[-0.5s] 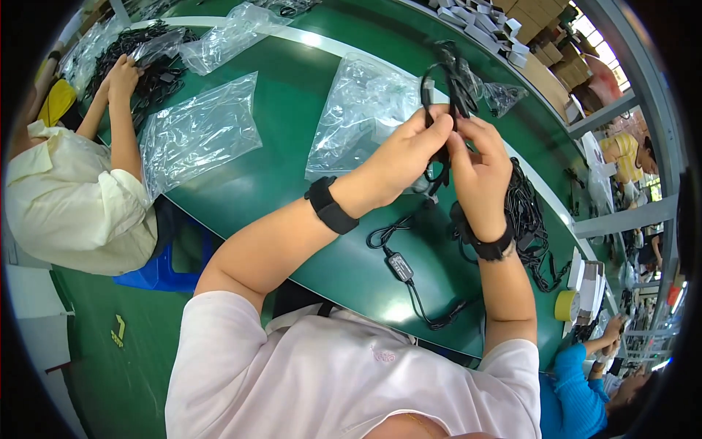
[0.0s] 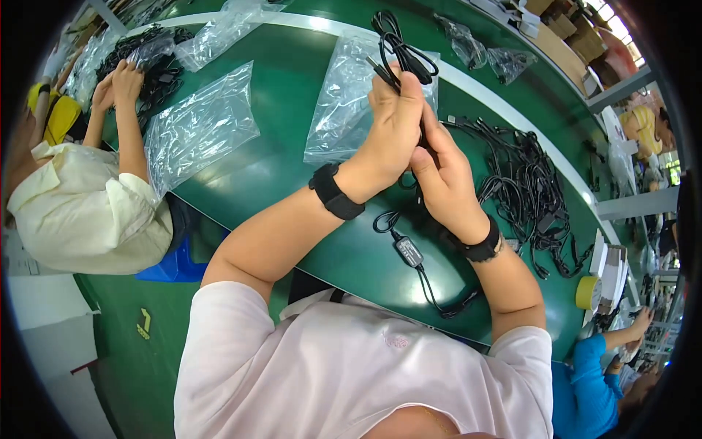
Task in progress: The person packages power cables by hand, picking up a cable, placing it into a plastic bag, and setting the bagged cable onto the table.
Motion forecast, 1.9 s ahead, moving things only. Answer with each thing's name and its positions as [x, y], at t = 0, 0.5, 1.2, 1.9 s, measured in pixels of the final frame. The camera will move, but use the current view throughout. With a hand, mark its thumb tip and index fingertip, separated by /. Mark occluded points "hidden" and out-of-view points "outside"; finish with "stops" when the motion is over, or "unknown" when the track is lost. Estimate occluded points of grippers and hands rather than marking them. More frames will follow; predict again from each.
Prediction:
bundled black power cable: [404, 77] [506, 110] [452, 119] [430, 120]
left hand: [409, 77]/[417, 87] [425, 121]/[422, 115] [417, 151]/[405, 148] [355, 151]/[368, 151]
right hand: [412, 148]/[416, 105] [518, 110]/[488, 83] [464, 110]/[444, 107] [441, 123]/[420, 121]

